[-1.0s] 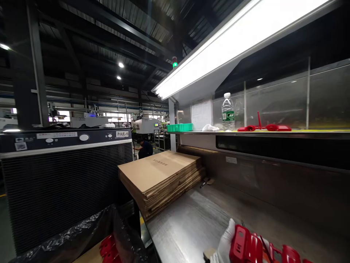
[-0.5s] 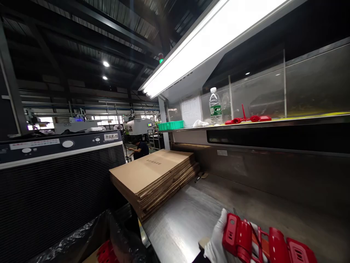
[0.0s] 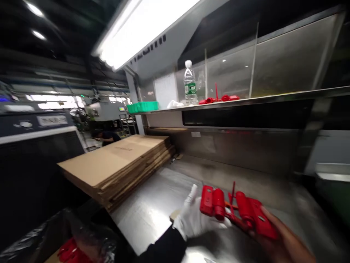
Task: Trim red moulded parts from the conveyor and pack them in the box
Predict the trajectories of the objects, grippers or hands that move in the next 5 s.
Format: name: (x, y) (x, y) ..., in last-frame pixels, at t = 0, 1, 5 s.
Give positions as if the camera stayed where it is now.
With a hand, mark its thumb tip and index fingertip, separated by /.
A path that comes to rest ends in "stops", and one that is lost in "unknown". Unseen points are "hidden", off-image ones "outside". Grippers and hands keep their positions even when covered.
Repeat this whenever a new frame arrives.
red moulded plastic part: (213, 202) (204, 200) hidden
red moulded plastic part: (255, 215) (245, 219) (226, 231)
red plastic sprue: (232, 205) (220, 209) hidden
left hand: (194, 186)/(224, 202) (195, 190)/(211, 195) unknown
right hand: (264, 214)/(253, 207) (258, 221)/(244, 208) unknown

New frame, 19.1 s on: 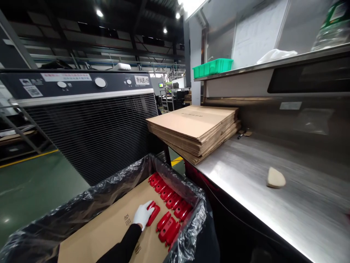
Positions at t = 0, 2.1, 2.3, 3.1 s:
red moulded plastic part: hidden (323, 243) outside outside

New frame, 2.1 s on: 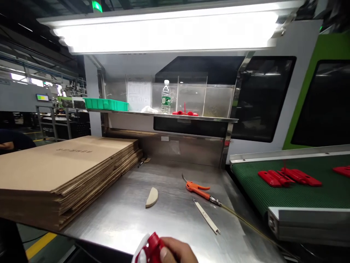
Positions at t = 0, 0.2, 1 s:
red moulded plastic part: (153, 250) outside outside
trimming knife with pale handle: (207, 217) (199, 209) (187, 223)
right hand: (164, 241)/(158, 236) (191, 215)/(192, 209) (183, 225)/(183, 221)

